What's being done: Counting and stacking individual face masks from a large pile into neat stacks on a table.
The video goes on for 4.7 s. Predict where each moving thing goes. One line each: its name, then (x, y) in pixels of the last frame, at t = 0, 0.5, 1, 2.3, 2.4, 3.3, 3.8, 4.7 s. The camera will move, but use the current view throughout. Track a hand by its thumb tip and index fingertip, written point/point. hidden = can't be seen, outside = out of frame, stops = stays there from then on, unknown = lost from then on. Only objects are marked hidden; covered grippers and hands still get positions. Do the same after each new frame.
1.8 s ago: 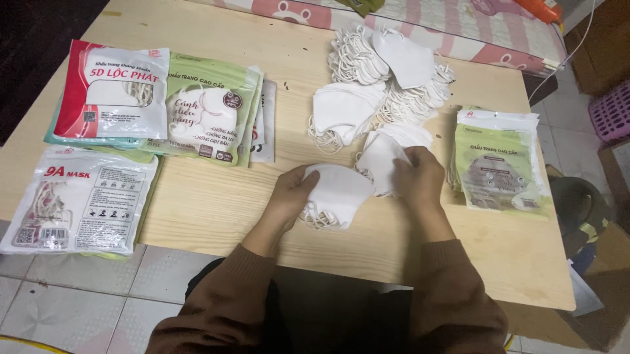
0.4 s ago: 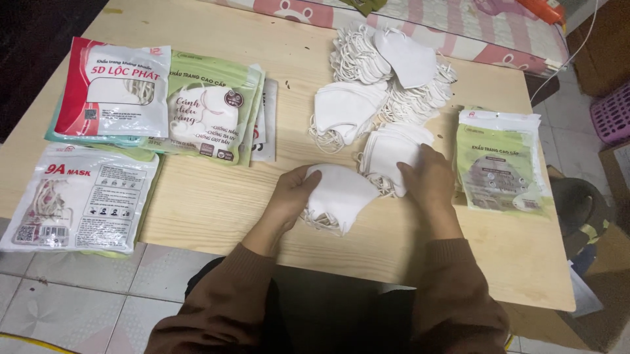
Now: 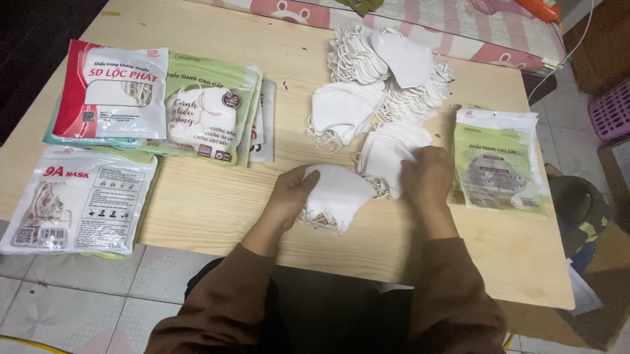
white face mask: (391, 157) (391, 157) (392, 144) hidden hidden hidden hidden hidden
white face mask: hidden hidden hidden (387, 159) (387, 159) (367, 174) hidden hidden
right hand: (407, 162)/(419, 154) (415, 154)/(413, 153) (422, 145)/(431, 144) (405, 162)/(414, 151) (405, 158)/(411, 151) (392, 160)/(398, 149) (359, 176)/(358, 167) (361, 175)/(360, 168)

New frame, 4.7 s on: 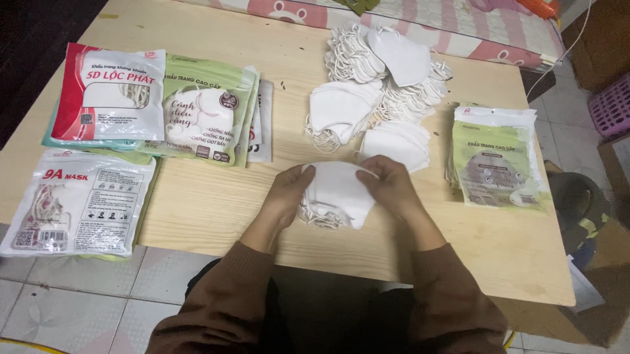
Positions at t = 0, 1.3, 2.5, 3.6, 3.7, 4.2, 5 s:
stack of white face masks: (337, 194) (333, 197) (325, 183) (347, 204) (351, 194) (347, 195) (344, 190)
white face mask: (397, 147) (388, 155) hidden hidden hidden hidden hidden
left hand: (313, 168)/(319, 167) (319, 178)/(320, 169) (307, 169)/(306, 158) (337, 161)/(346, 171) (324, 156)/(344, 162) (331, 155)/(328, 159) (343, 182)/(339, 164)
right hand: (360, 174)/(358, 166) (410, 151)/(414, 148) (377, 169)/(376, 164) (356, 207)/(358, 185) (360, 201)/(361, 184) (366, 200)/(362, 190) (385, 187)/(388, 159)

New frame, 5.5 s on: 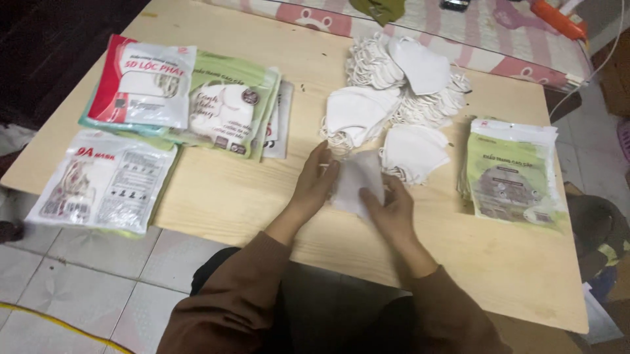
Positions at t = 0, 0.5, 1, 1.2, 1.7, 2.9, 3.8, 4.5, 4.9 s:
stack of white face masks: (358, 182) (351, 210) (338, 212) (337, 212) (337, 207) (343, 215) stops
left hand: (338, 162)/(326, 143) (340, 164)/(348, 180) (330, 164)/(344, 182) (330, 165)/(340, 185) (340, 161)/(354, 184) (336, 165)/(347, 179) stops
right hand: (364, 188)/(373, 175) (349, 216)/(354, 205) (354, 214)/(353, 199) (352, 213)/(353, 196) (348, 220)/(350, 194) (363, 204)/(354, 194) (366, 196)/(362, 177) (362, 199)/(359, 177) (354, 207)/(353, 190)

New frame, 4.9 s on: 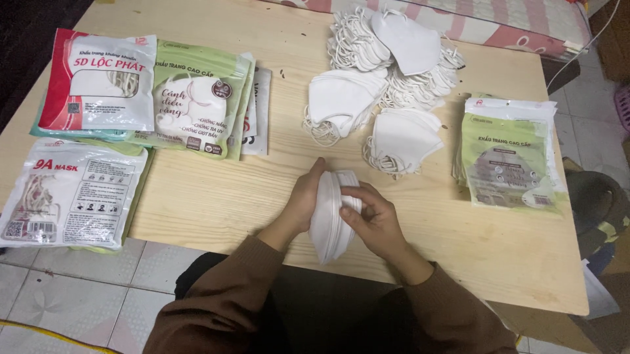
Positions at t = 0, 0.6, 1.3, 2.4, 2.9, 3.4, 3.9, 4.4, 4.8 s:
stack of white face masks: (333, 214) (334, 214) (334, 214) (341, 209) (346, 173) (352, 183) (258, 122) (248, 115) (262, 112)
green plastic mask pouch: (509, 154) (509, 154) (509, 154) (509, 154) (509, 154) (509, 154) (496, 144) (406, 192) (289, 202)
left hand: (322, 162)/(331, 174) (321, 161)/(331, 176) (324, 160)/(332, 175) (337, 164)/(327, 161) (340, 191)/(335, 171) (336, 199)/(339, 174) (276, 143)/(265, 128) (262, 140)/(258, 134) (272, 144)/(271, 136)
right hand: (342, 209)/(340, 189) (343, 206)/(342, 186) (345, 205)/(343, 185) (356, 194)/(362, 167) (367, 191)/(377, 156) (363, 200)/(370, 152) (484, 202)/(491, 190) (397, 190)/(396, 149) (333, 155)/(328, 143)

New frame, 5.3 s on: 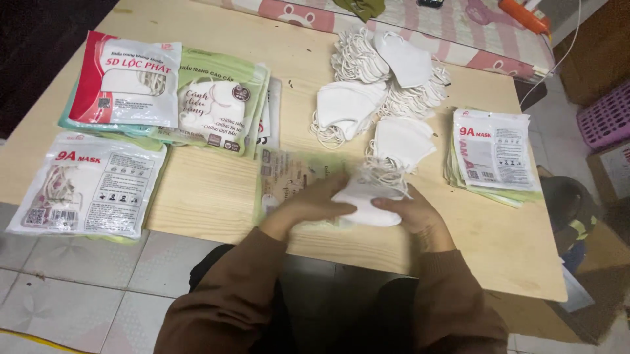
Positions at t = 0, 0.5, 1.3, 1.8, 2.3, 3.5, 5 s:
stack of white face masks: (371, 197) (397, 175) (365, 185) (363, 189) (361, 194) (346, 231) (378, 168)
green plastic mask pouch: (303, 187) (292, 184) (305, 188) (302, 192) (311, 200) (349, 223) (383, 156)
left hand: (363, 213)/(350, 181) (330, 195)/(325, 165) (326, 179)/(325, 168) (335, 192)/(328, 161) (339, 190)/(332, 159) (364, 212)/(343, 174) (364, 155)/(352, 134)
right hand: (366, 202)/(367, 177) (390, 181)/(397, 166) (362, 192)/(363, 179) (354, 198)/(357, 180) (348, 198)/(352, 181) (372, 184)/(376, 177) (370, 175)/(375, 168)

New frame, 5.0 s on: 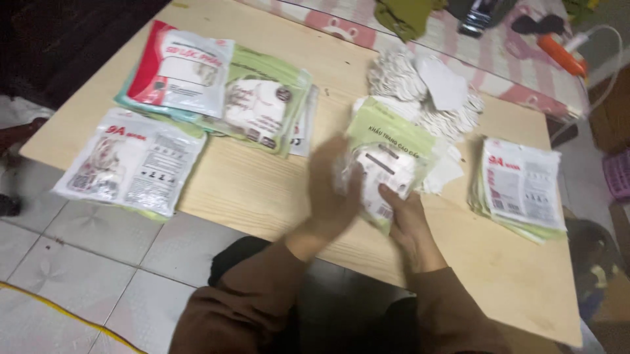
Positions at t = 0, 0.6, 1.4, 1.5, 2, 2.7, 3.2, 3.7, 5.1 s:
stack of white face masks: (379, 177) (324, 94) (200, 91) stops
green plastic mask pouch: (384, 165) (324, 87) (201, 86) stops
white face mask: hidden hidden (437, 155) (437, 155) (402, 157) (373, 171) (341, 191) (339, 189) (345, 199)
white face mask: hidden hidden hidden hidden hidden hidden (393, 153) (385, 174) (349, 195)
left hand: (367, 164)/(355, 143) (448, 207)/(450, 188) (363, 161)/(360, 149) (355, 163)/(351, 151) (330, 175)/(329, 162) (334, 172)/(326, 161) (323, 176)/(329, 174) (324, 171)/(329, 166) (325, 176)/(333, 173)
right hand: (376, 184)/(382, 177) (344, 94)/(360, 92) (453, 171)/(462, 162) (449, 168)/(459, 159) (401, 163)/(425, 137) (383, 167)/(389, 162) (394, 158)/(401, 150) (392, 169)/(396, 157) (403, 163)/(424, 140)

